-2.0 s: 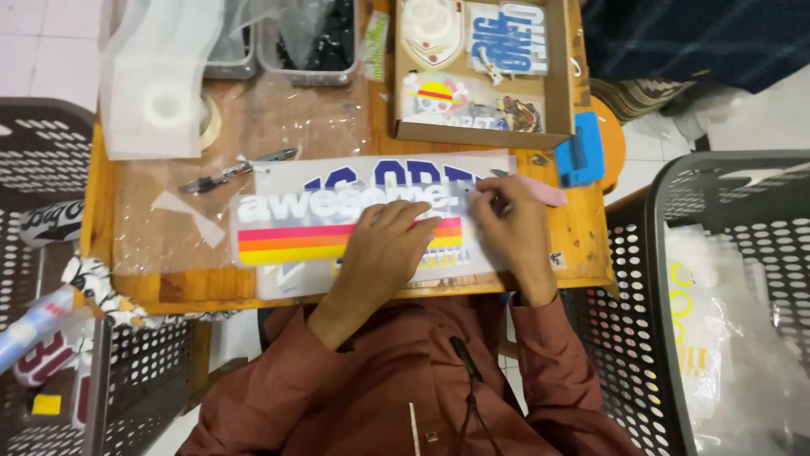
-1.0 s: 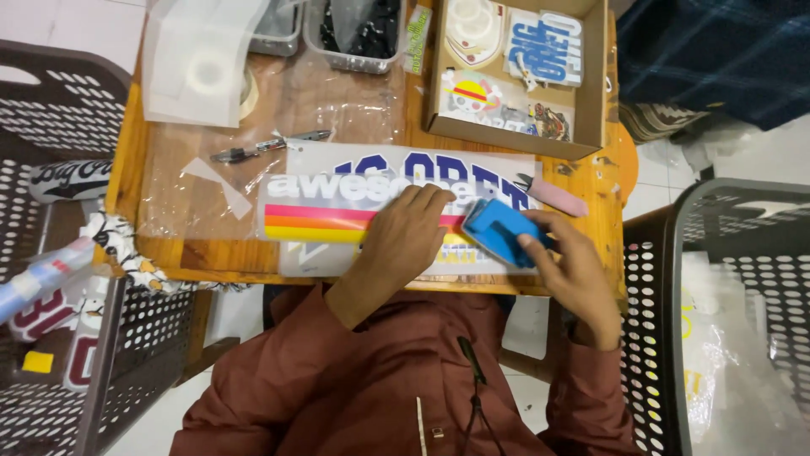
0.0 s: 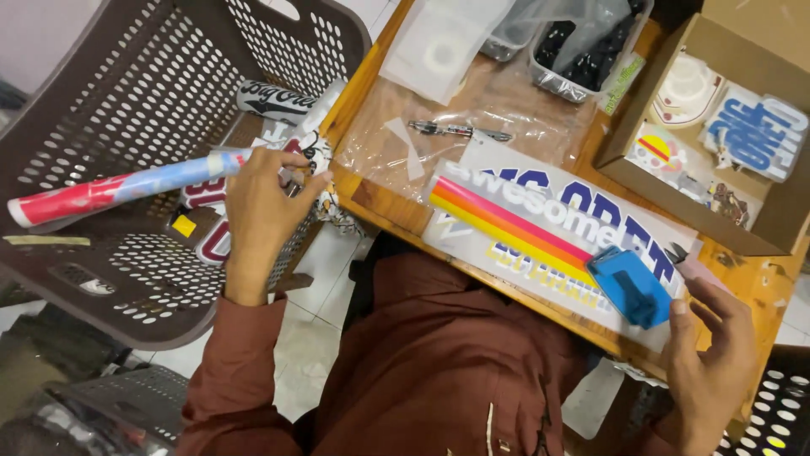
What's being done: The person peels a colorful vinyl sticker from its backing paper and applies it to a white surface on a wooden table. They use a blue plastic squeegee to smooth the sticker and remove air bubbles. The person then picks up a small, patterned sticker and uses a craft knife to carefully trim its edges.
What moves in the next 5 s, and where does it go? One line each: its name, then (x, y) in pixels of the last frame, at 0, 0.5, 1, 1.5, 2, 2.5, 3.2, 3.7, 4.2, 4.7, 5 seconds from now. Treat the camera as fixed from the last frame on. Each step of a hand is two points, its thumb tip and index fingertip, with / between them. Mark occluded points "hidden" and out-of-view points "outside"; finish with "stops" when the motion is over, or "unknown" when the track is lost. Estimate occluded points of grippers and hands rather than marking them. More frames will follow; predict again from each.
long duck-patterned strip: (316, 162) (356, 174) (506, 132) (525, 139) (519, 140) (517, 139) (523, 127) (514, 125) stops
pink thread snips: (694, 269) (694, 269) (694, 269) (694, 269) hidden hidden (704, 250) (743, 149) (746, 162) (721, 169) (711, 172)
left hand: (329, 176)/(305, 168) (353, 146)/(345, 146) outside (423, 41)/(407, 42) (676, 222)/(724, 168) (681, 187)/(680, 197) (706, 136)/(706, 146) (727, 113)/(709, 128) (689, 128)/(699, 134) (706, 121)/(721, 124) (705, 135)/(727, 120)
right hand: (684, 302)/(699, 284) (515, 308)/(521, 285) (491, 239)/(472, 236) (638, 227)/(648, 255) (649, 197)/(645, 211) (723, 220)/(719, 228) (718, 257)/(713, 239) (711, 131)/(725, 118) (716, 141)/(719, 164) (695, 157)/(700, 157) (681, 165)/(690, 148)

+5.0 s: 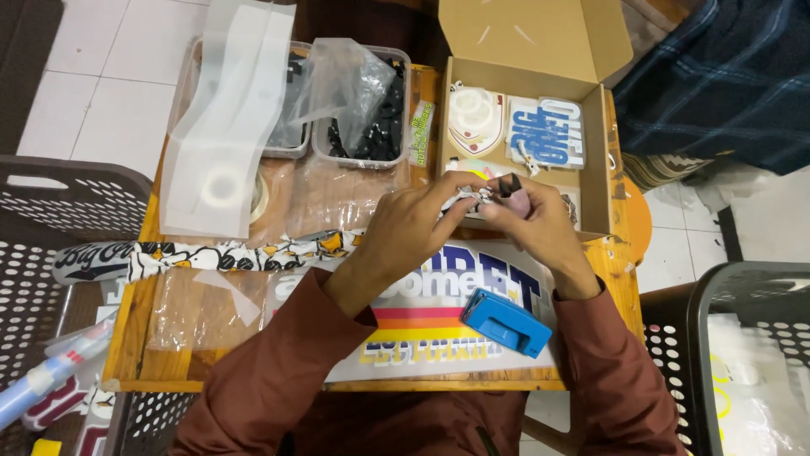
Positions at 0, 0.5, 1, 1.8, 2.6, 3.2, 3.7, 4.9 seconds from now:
pink thread snips: (514, 196) (522, 195) (526, 196) (532, 199) (531, 194) (529, 202) (543, 196) (528, 202)
left hand: (468, 203)/(479, 183) (461, 211)/(471, 203) (462, 199)/(481, 186) (473, 211)/(483, 164) (454, 174)/(459, 160) (478, 208)/(496, 174) (466, 198)/(476, 198) (486, 221)/(487, 195)
right hand: (480, 211)/(483, 189) (484, 208)/(496, 196) (487, 208)/(495, 202) (501, 218)/(511, 209) (500, 211)/(503, 201) (495, 212)/(498, 212) (502, 201)/(513, 210) (484, 210)/(493, 188)

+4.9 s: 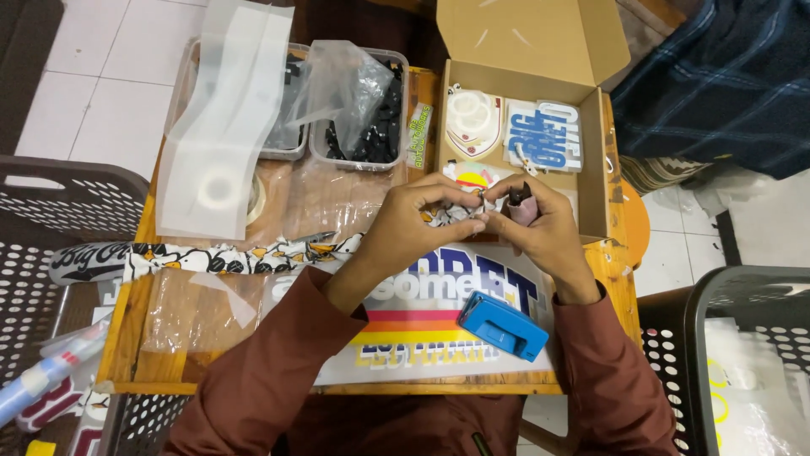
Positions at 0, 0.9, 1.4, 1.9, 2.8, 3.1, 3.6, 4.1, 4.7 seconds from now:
left hand: (481, 226)/(482, 199) (463, 205)/(466, 192) (476, 220)/(470, 176) (466, 203)/(461, 167) (470, 203)/(468, 175) (465, 202)/(461, 170) (458, 186)/(458, 174) (471, 203)/(481, 201) (461, 190)/(467, 185)
right hand: (480, 214)/(488, 192) (479, 222)/(496, 220) (475, 221)/(497, 218) (474, 225)/(492, 224) (478, 224)/(490, 203) (476, 224)/(485, 197) (480, 220)/(481, 217) (475, 224)/(480, 220) (476, 220)/(484, 210)

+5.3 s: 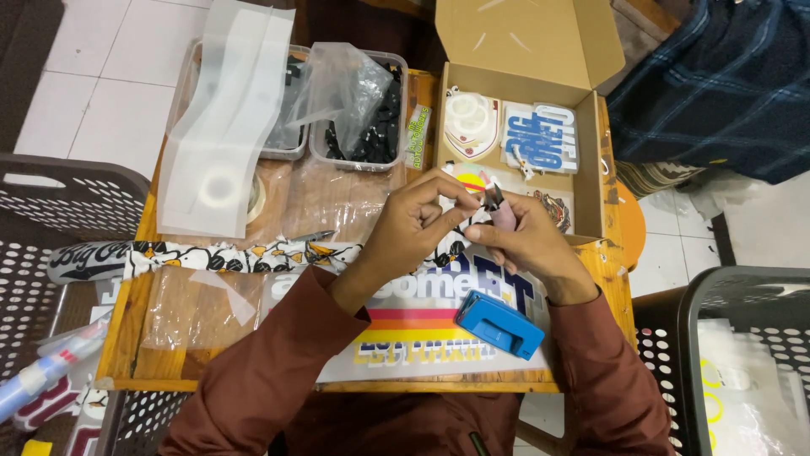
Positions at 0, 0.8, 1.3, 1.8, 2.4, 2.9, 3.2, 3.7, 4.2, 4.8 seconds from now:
pink thread snips: (501, 210) (518, 199) (512, 202) (515, 200) (517, 200) (519, 197) (521, 197) (524, 204) (520, 215) (526, 210)
left hand: (469, 207)/(474, 203) (480, 237)/(470, 169) (470, 211)/(468, 199) (456, 207)/(477, 207) (464, 216)/(469, 217) (471, 218)/(477, 191) (473, 218)/(477, 188) (472, 221)/(478, 181) (474, 231)/(485, 191) (472, 228)/(484, 190)
right hand: (467, 233)/(467, 216) (481, 216)/(491, 207) (468, 225)/(483, 217) (471, 216)/(479, 212) (474, 217)/(485, 212) (479, 211)/(488, 202) (480, 211)/(491, 202) (490, 211)/(489, 195) (479, 234)/(483, 212) (482, 223)/(490, 209)

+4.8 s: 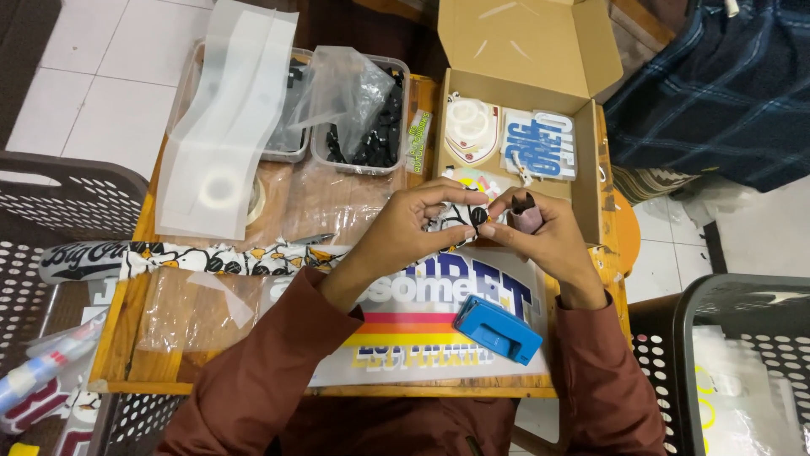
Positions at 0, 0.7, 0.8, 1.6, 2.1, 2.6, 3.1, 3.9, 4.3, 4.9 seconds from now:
pink thread snips: (525, 215) (521, 224) (520, 226) (520, 216) (517, 217) (518, 218) (500, 211) (492, 214) stops
left hand: (473, 233)/(485, 195) (475, 239)/(489, 201) (479, 241)/(493, 202) (477, 236)/(487, 201) (473, 225)/(479, 192) (476, 234)/(481, 194) (471, 218)/(474, 175) (467, 214)/(473, 173) (465, 211)/(469, 170) (469, 216)/(474, 177)
right hand: (482, 228)/(490, 214) (480, 236)/(486, 228) (477, 241)/(481, 231) (484, 230)/(497, 227) (481, 232)/(487, 223) (483, 230)/(489, 220) (502, 207)/(475, 218) (493, 211)/(466, 218) (497, 210)/(477, 224) (494, 208)/(481, 231)

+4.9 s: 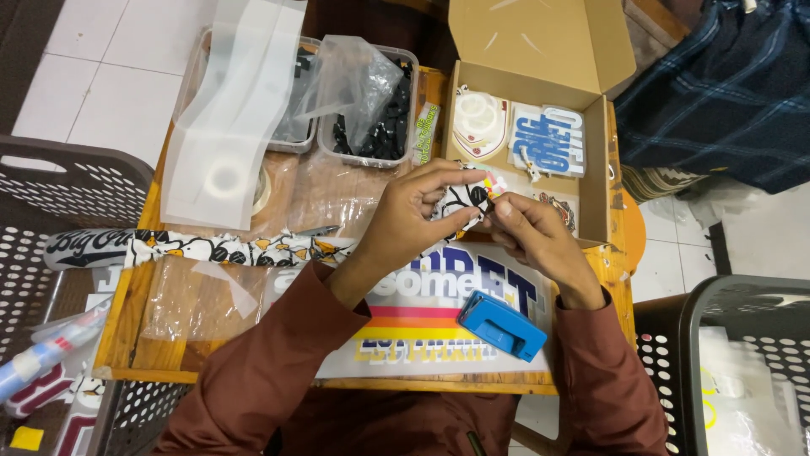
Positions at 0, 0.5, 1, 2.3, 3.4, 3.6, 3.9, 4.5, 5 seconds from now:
left hand: (476, 211)/(483, 171) (475, 210)/(481, 171) (475, 210)/(480, 170) (479, 215)/(486, 173) (487, 226)/(494, 179) (489, 224)/(494, 177) (487, 226)/(493, 175) (487, 229)/(494, 180) (491, 236)/(496, 182)

